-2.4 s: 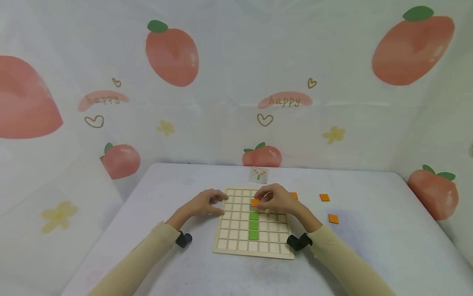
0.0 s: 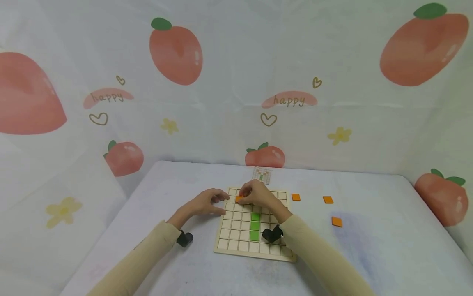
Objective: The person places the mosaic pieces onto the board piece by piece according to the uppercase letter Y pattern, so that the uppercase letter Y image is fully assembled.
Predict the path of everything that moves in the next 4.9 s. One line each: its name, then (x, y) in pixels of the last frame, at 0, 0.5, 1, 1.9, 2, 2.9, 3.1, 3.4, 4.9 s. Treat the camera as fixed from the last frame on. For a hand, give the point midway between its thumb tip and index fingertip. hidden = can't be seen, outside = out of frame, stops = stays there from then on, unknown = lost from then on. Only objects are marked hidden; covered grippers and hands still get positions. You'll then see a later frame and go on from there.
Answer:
orange square mosaic tile: (337, 221) (337, 221) (337, 221) (337, 221) (337, 221) (337, 221) (337, 221) (337, 221) (303, 208)
right hand: (236, 201) (238, 200) (258, 203) (316, 211) (320, 211) (335, 216) (335, 219) (333, 223) (300, 213)

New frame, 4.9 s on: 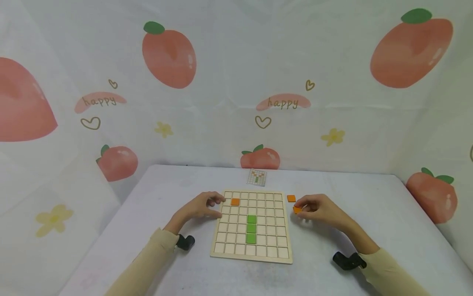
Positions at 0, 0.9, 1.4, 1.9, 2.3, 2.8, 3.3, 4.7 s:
orange square mosaic tile: (299, 210) (276, 212) (263, 209) (252, 209) (248, 209) (246, 209) stops
right hand: (296, 214) (274, 216) (260, 213) (249, 212) (245, 212) (242, 212) (240, 212) (257, 207)

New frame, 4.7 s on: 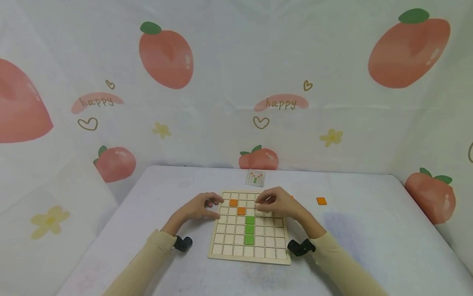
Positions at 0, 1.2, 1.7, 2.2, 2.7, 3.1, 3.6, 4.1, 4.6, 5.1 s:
orange square mosaic tile: hidden (290, 199) (290, 199) (288, 199) (280, 203) (272, 208) (262, 209) stops
right hand: (256, 207) (287, 202) (287, 202) (286, 203) (278, 207) (268, 211) (258, 213) stops

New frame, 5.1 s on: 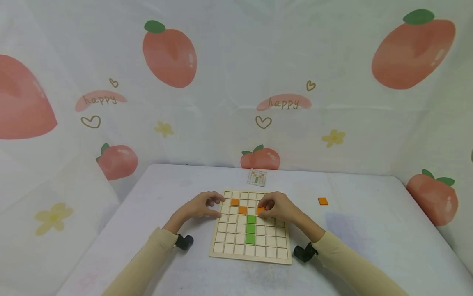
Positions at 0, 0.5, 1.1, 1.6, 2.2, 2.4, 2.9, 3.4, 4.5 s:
right hand: (256, 214) (257, 214) (267, 212) (288, 212) (309, 208) (317, 205) (326, 201) (323, 203) (322, 204)

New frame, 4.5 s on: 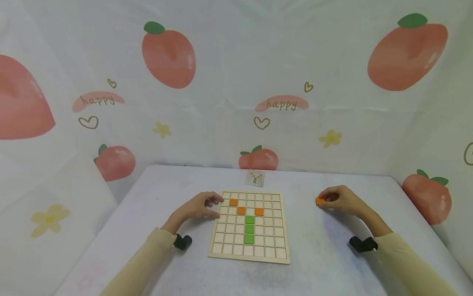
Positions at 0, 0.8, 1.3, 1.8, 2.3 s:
orange square mosaic tile: (320, 201) (300, 201) (285, 202) (274, 202) (269, 202)
right hand: (320, 204) (299, 205) (283, 206) (272, 206) (266, 205)

